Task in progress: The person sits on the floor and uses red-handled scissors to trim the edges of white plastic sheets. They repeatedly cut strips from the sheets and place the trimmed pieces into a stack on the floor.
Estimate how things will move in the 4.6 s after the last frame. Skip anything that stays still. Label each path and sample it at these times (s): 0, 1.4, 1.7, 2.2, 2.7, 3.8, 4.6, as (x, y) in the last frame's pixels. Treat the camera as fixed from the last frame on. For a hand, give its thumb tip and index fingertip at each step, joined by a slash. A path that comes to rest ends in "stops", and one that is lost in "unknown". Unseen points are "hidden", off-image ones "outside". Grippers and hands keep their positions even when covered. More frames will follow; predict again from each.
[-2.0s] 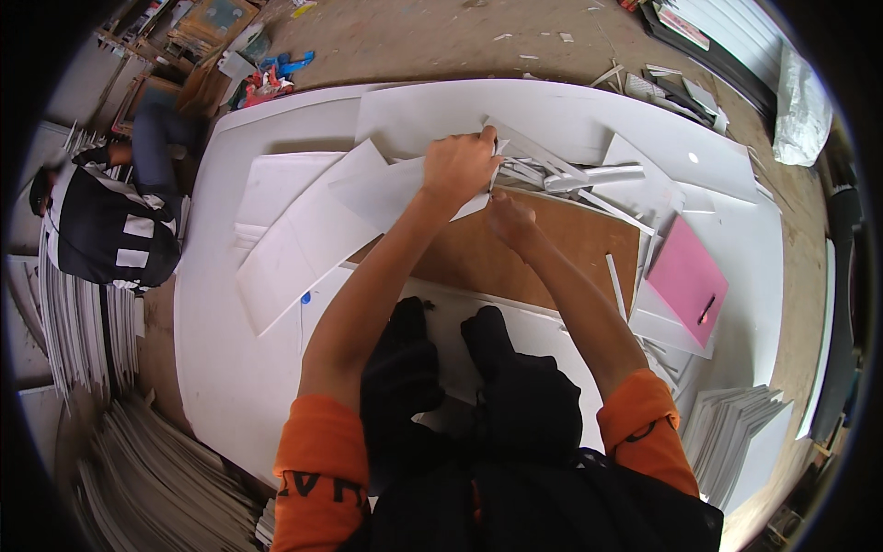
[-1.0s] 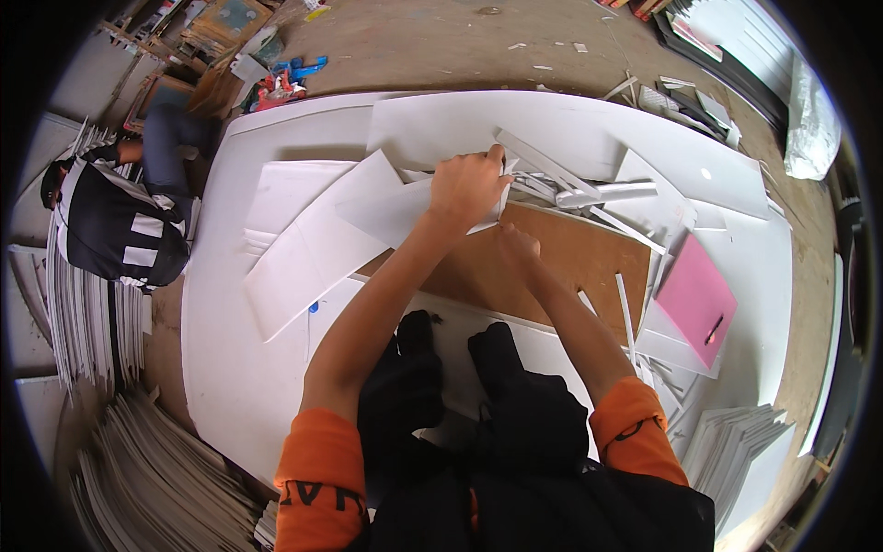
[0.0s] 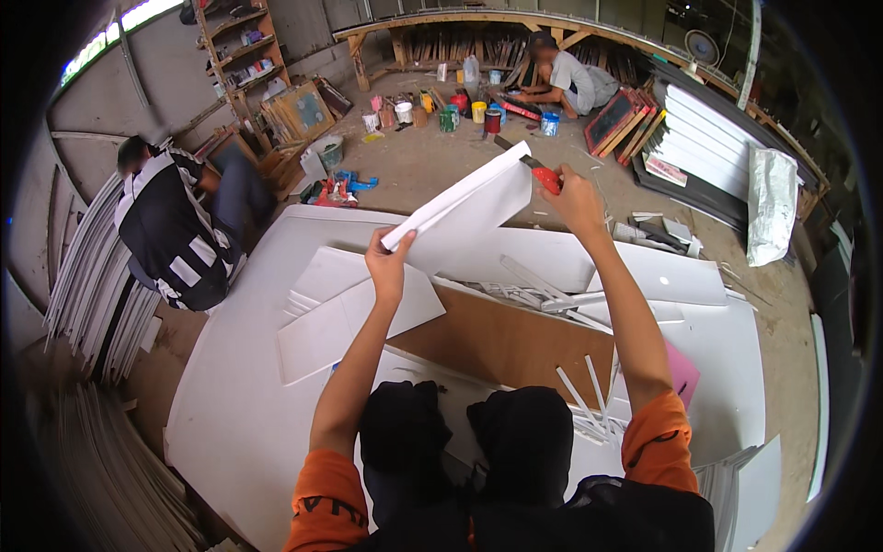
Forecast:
red-handled utility knife: (538, 170) (495, 254) (490, 257) (493, 260) (526, 258) (526, 336) (526, 315)
white rectangular plastic sheet: (466, 207) (433, 298) (423, 301) (422, 299) (451, 282) (469, 270) (550, 214)
left hand: (412, 234)/(402, 229) (469, 270)/(469, 265) (463, 268)/(455, 263) (461, 272)/(460, 267) (463, 264)/(451, 250) (473, 297)/(480, 289) (457, 215)/(452, 207)
right hand: (540, 192)/(556, 178) (493, 264)/(514, 267) (487, 265)/(508, 269) (490, 266)/(510, 271) (525, 260)/(540, 272) (516, 288)/(521, 287) (633, 260)/(646, 238)

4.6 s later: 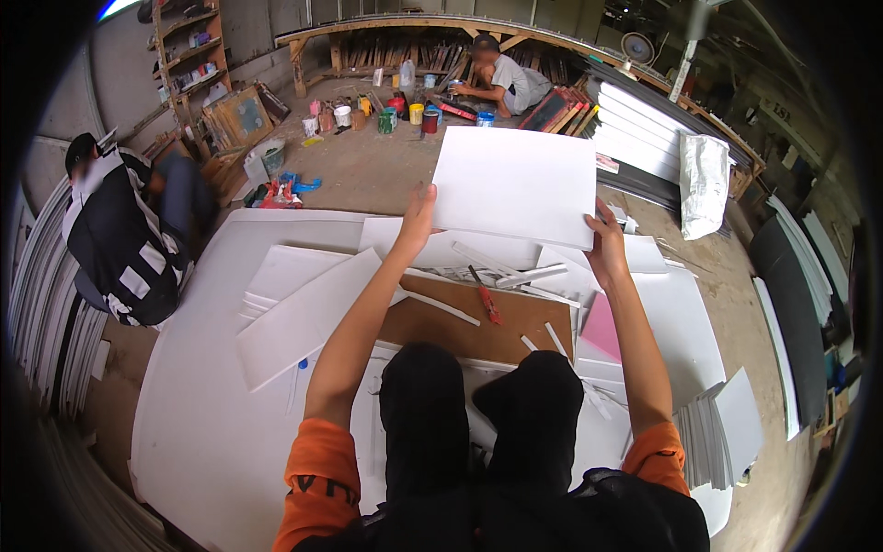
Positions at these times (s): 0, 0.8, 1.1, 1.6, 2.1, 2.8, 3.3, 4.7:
white rectangular plastic sheet: (515, 185) (729, 367) (745, 418) stops
large white plastic sheet: (304, 320) (304, 320) (304, 320) (304, 320) (304, 320) (312, 322) (319, 325) (390, 248)
left hand: (433, 188)/(421, 186) (698, 339)/(697, 323) (725, 399)/(729, 375) (725, 351)/(736, 324) (468, 212)/(458, 192) (331, 320)/(326, 306) (352, 324)/(340, 304) (381, 226)/(366, 215)
right hand: (591, 218)/(598, 202) (739, 418)/(755, 413) (748, 470)/(758, 469) (752, 381)/(755, 375) (522, 244)/(519, 242) (406, 299)/(410, 296) (385, 286)/(395, 288) (508, 230)/(519, 219)

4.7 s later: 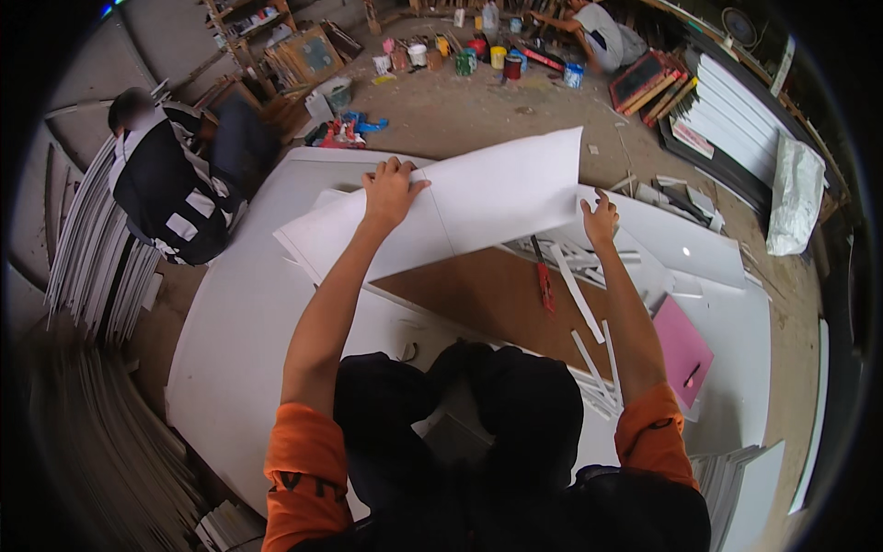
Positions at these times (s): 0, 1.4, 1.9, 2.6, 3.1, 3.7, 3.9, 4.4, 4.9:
red-handled utility knife: (544, 279) (507, 220) (464, 249) (465, 245) (467, 235) (467, 242) stops
large white plastic sheet: (439, 207) (451, 244) stops
left hand: (422, 185)/(406, 172) (436, 221)/(433, 220) (450, 218)/(443, 219) (450, 224)/(447, 221) (441, 225)/(445, 216) (452, 226)/(446, 219) (452, 227)/(447, 220) (460, 228)/(454, 219) (464, 222)/(461, 216)
right hand: (578, 204)/(593, 193) (510, 214)/(508, 231) (468, 245)/(478, 260) (464, 239)/(472, 256) (463, 238)/(475, 239) (469, 249)/(474, 247) (470, 250)/(475, 248) (465, 244)/(469, 241) (467, 255)/(473, 249)

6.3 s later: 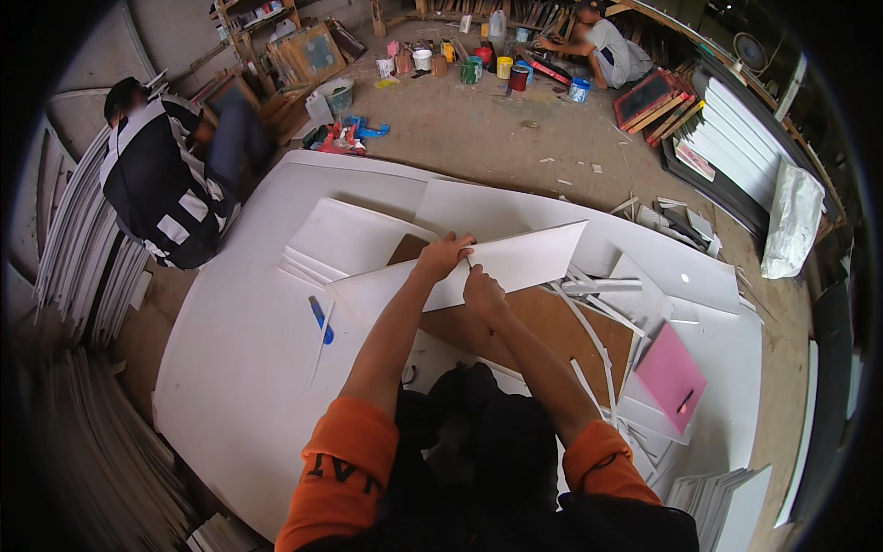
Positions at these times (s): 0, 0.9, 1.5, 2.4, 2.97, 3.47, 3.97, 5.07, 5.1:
red-handled utility knife: (473, 273) (463, 268) (467, 276) (465, 277) (462, 269) (466, 280) (463, 276) (466, 290) (467, 289)
left hand: (471, 249)/(469, 240) (464, 246)/(462, 239) (462, 250)/(462, 238) (461, 256)/(460, 242) (458, 256)/(453, 239) (459, 256)/(451, 242) (460, 264)/(453, 249) stops
right hand: (472, 282)/(475, 278) (462, 274)/(468, 274) (468, 288)/(473, 284) (467, 288)/(472, 285) (458, 274)/(463, 274) (467, 293)/(472, 290) (459, 281)/(465, 280) (467, 298)/(472, 296) (468, 298)/(473, 296)

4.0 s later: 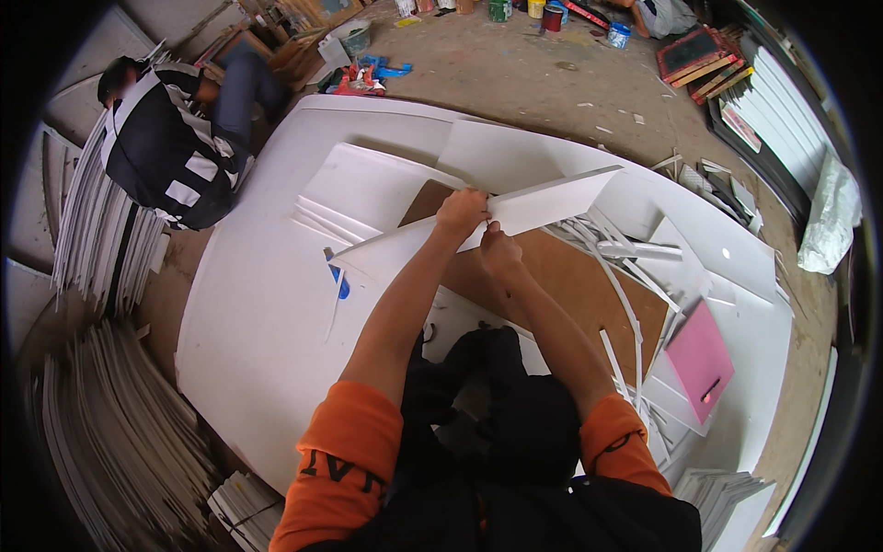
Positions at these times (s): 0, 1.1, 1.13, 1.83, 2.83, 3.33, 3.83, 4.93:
red-handled utility knife: (493, 230) (495, 245) (496, 245) (496, 247) (496, 250) (495, 252) (495, 252) (546, 188)
large white plastic sheet: (481, 221) (483, 222) (485, 223) (486, 225) (484, 222) (485, 223) (485, 226) (481, 135)
left hand: (489, 218)/(482, 200) (492, 215)/(482, 204) (492, 215)/(483, 204) (495, 219)/(485, 211) (493, 217)/(483, 210) (493, 219)/(486, 210) (494, 218)/(486, 211) (470, 106)/(453, 108)
right hand: (488, 236)/(494, 234) (496, 255)/(502, 252) (496, 256)/(502, 253) (496, 255)/(501, 254) (498, 257)/(503, 258) (494, 261)/(499, 258) (493, 260)/(499, 261) (534, 177)/(540, 180)

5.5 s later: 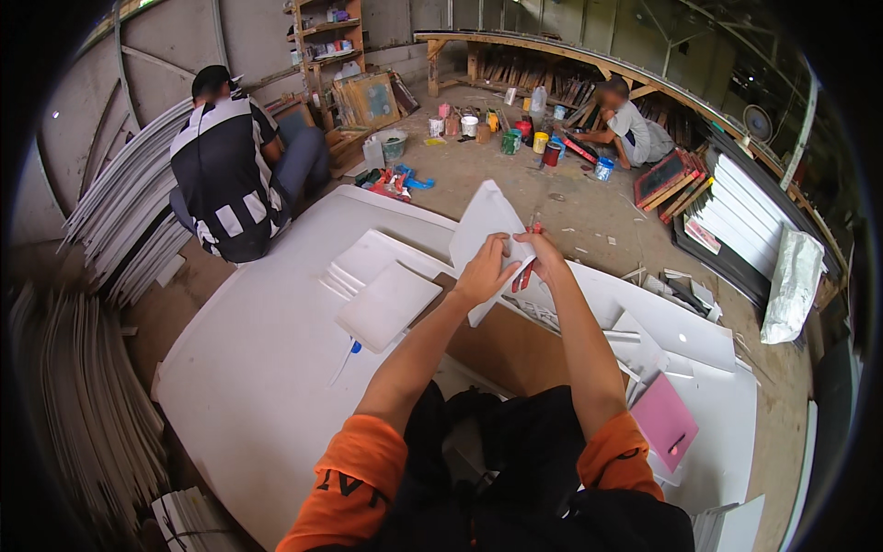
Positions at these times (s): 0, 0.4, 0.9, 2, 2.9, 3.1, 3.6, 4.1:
red-handled utility knife: (527, 258) (555, 229) (544, 295) (516, 275) (511, 280) (510, 278) stops
large white plastic sheet: (490, 246) (485, 256) (453, 280) (456, 289) stops
left hand: (514, 263)/(503, 239) (486, 214)/(443, 188) (487, 256)/(487, 242) (494, 261)/(493, 250) stops
right hand: (515, 234)/(518, 229) (540, 247)/(537, 242) (537, 289)/(543, 294) (515, 269)/(517, 287) (512, 271)/(511, 290) (509, 267)/(509, 287) (506, 269)/(513, 277) (508, 278)/(514, 277)

